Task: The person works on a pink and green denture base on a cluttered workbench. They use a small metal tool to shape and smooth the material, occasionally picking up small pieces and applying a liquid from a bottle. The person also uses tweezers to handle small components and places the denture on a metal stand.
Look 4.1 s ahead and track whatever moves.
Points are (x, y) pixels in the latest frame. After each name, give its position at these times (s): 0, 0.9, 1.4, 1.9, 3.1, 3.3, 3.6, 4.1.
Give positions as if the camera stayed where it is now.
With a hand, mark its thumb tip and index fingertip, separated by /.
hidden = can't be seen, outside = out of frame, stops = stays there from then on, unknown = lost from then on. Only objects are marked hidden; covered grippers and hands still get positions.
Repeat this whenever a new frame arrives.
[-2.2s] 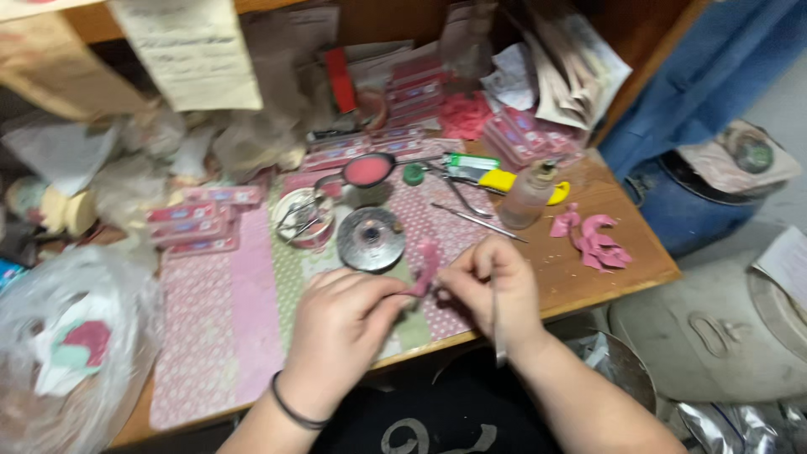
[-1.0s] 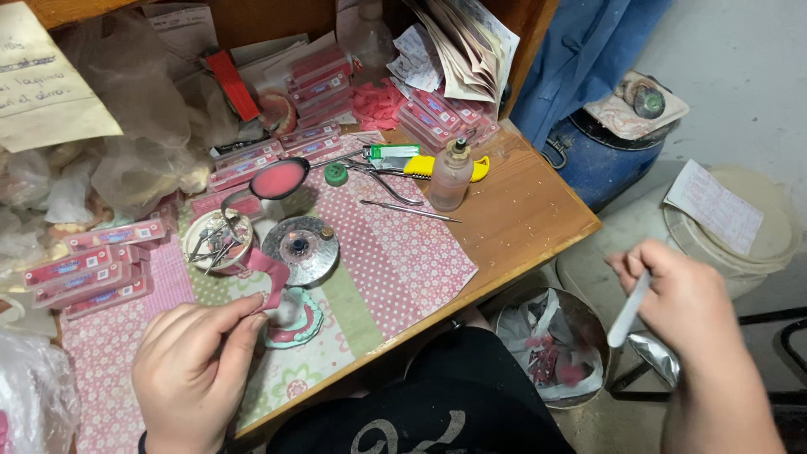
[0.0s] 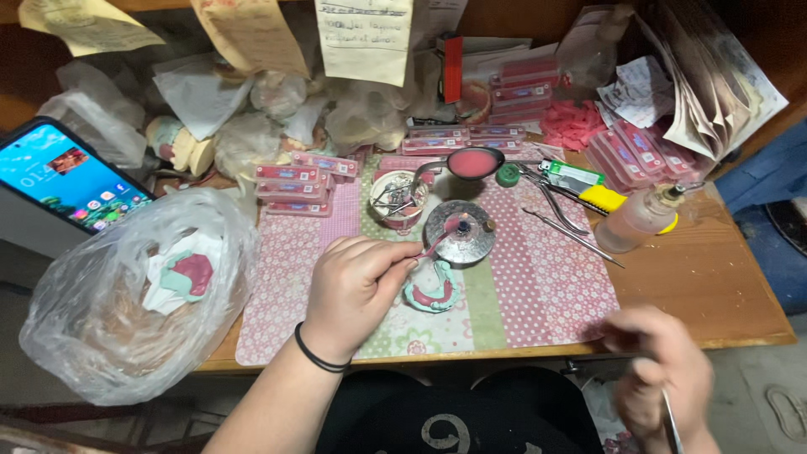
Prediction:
pink wax strip: (440, 236) (462, 221) (452, 218) (447, 213) (469, 229) (448, 213) (468, 229) (494, 267)
metal scalpel: (668, 416) (594, 288) (600, 292) (592, 288) (589, 283) (579, 273) (593, 266) (628, 275)
left hand: (411, 261)/(417, 252) (439, 229)/(431, 239) (431, 223)/(421, 233) (426, 218)/(415, 232) (452, 233)/(442, 247) (426, 217)/(420, 227) (449, 234)/(439, 243) (483, 283)/(470, 284)
right hand: (652, 371)/(611, 320) (553, 232)/(529, 244) (592, 246)/(532, 243) (572, 246)/(544, 246) (551, 246)/(561, 257) (537, 251)/(556, 244) (566, 240)/(550, 231) (635, 255)/(594, 247)

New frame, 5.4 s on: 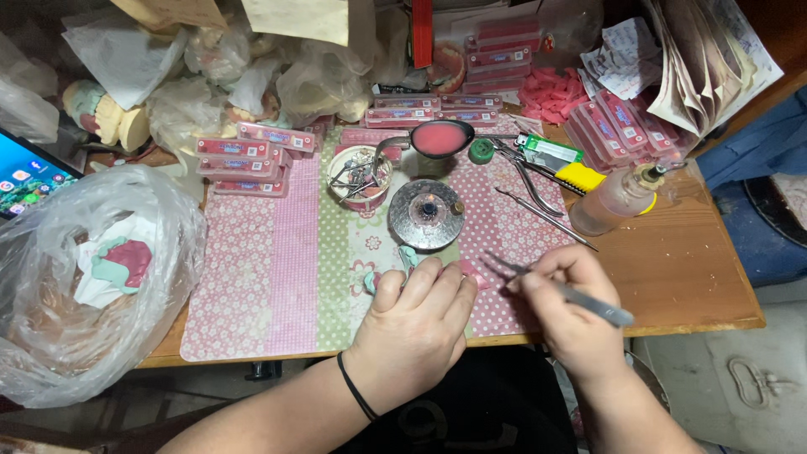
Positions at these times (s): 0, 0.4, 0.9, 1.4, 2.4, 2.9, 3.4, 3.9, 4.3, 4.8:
pink wax strip: (474, 277) (469, 273) (471, 274) (474, 278) (471, 275) (468, 277) (478, 275) (476, 296) (479, 294) (470, 288)
metal scalpel: (564, 291) (524, 304) (516, 308) (521, 315) (584, 340) (572, 321) (560, 299) (546, 275) stops
left hand: (459, 320)/(466, 279) (458, 319)/(466, 278) (459, 320)/(470, 277) (460, 324)/(469, 280) (458, 318)/(466, 284) (430, 291)/(441, 299) (459, 282)/(466, 282) (475, 295)/(472, 292) (466, 295)/(472, 294) (462, 293)/(469, 293)
right hand: (528, 276)/(536, 279) (493, 297)/(499, 296) (490, 299)/(496, 301) (494, 306)/(506, 312) (545, 327)/(555, 329) (560, 283)/(529, 286) (491, 277)/(481, 259) (489, 290)/(486, 299) (489, 289)/(485, 291) (491, 287)/(478, 268)

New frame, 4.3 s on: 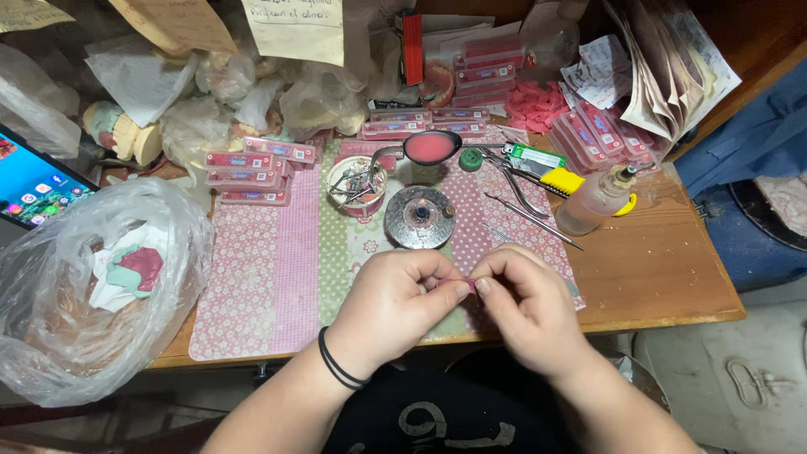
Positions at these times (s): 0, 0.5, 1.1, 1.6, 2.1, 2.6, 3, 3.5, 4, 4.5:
pink wax strip: (469, 286) (460, 280) (461, 282) (463, 271) (464, 290) (465, 309) (435, 316) (414, 306) (409, 291) (390, 277)
left hand: (457, 286)/(462, 286) (453, 285)/(459, 285) (460, 285)/(462, 280) (429, 271)/(444, 253) (505, 338)/(494, 305) (481, 342)/(479, 353) (452, 347)/(458, 350) (404, 309)/(389, 306) (399, 285)/(385, 282) (379, 290)/(376, 288)
right hand: (478, 281)/(475, 284) (480, 280)/(468, 263) (505, 259)/(541, 258) (515, 256)/(505, 247) (631, 355)/(615, 337) (566, 315)/(542, 307) (463, 280)/(448, 276) (434, 317)/(423, 307) (418, 297)/(415, 292) (427, 270)/(416, 260)

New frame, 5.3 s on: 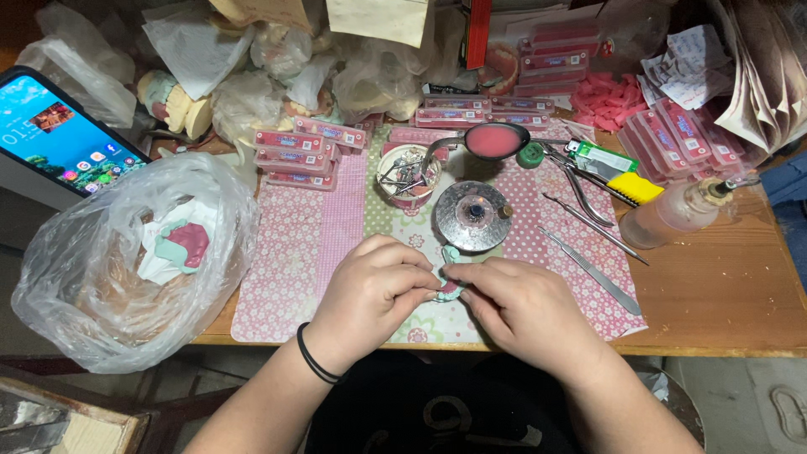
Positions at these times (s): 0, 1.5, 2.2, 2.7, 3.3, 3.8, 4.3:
pink wax strip: (445, 284) (480, 289) (486, 290) (488, 281) (482, 279) (478, 277) (473, 260)
left hand: (433, 286)/(435, 286) (487, 303)/(485, 287) (479, 288)/(466, 304) (476, 280)/(478, 287) (490, 301)/(482, 302) (470, 286)/(474, 281) (472, 269)/(470, 259)
right hand: (464, 290)/(445, 271) (491, 306)/(496, 291) (491, 288)/(496, 295) (490, 282)/(491, 291) (495, 292)/(503, 310) (592, 339)/(572, 329) (652, 346)/(633, 342)

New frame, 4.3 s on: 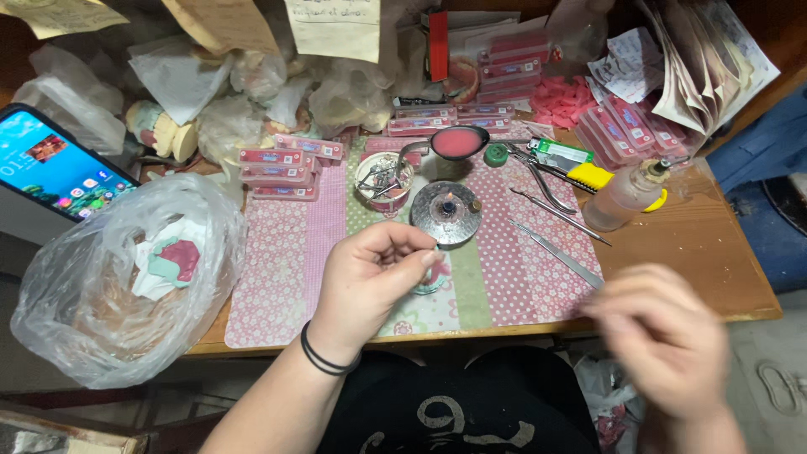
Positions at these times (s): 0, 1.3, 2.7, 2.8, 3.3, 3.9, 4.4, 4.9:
pink wax strip: (436, 250) (463, 200) (450, 245) (442, 260) (426, 283) (429, 293) stops
left hand: (436, 258)/(433, 249) (409, 289)/(412, 267) (428, 254)/(434, 255) (428, 263)/(434, 263) (413, 316)/(417, 281) (422, 298)/(421, 293) (420, 293)/(424, 295) (422, 297)/(428, 293)
right hand: (602, 313)/(588, 313) (488, 201)/(488, 210) (467, 244)/(455, 234) (464, 271)/(451, 261) (448, 283)/(448, 277) (444, 293)/(445, 294) (459, 302)/(449, 288) (449, 295)/(454, 295)

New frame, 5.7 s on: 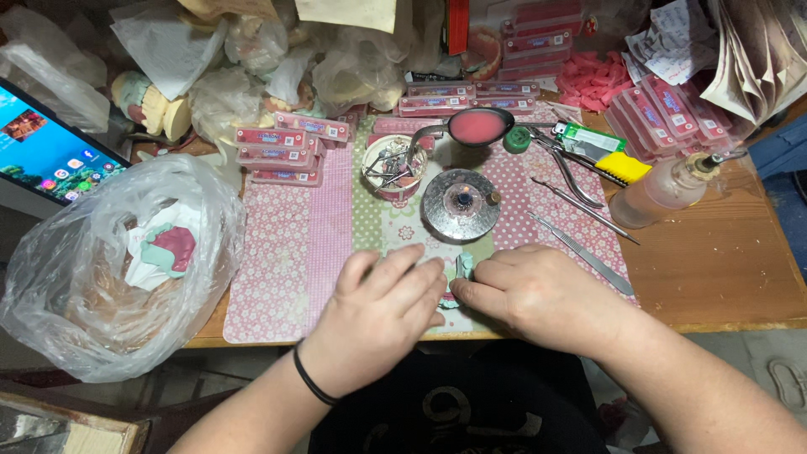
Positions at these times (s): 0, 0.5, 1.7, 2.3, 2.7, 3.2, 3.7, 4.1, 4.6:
pink wax strip: (448, 295) hidden (448, 297) (430, 286) (436, 290) (440, 287) (432, 263) (422, 236) (419, 239)
green dental cast with pink denture base: (454, 284) (458, 282) (455, 285) (447, 285) (445, 283) (445, 280) (436, 254) (428, 228) (424, 231)
translucent bottle with metal nozzle: (658, 193) (658, 193) (658, 193) (658, 193) (658, 193) (658, 193) (658, 193) (625, 226) (498, 264)
left hand: (440, 313)/(442, 283) (442, 298)/(444, 298) (453, 310)/(440, 292) (450, 304)/(439, 289) (447, 320)/(433, 269) (466, 308)/(426, 256) (440, 285)/(419, 224) (436, 252)/(400, 194) (433, 256)/(394, 197)
right hand: (473, 300)/(462, 287) (476, 303)/(461, 291) (474, 304)/(467, 293) (467, 306)/(448, 294) (462, 309)/(450, 294) (477, 309)/(457, 283) (644, 214)/(754, 150) (582, 243)/(647, 203) (468, 284)/(504, 235)

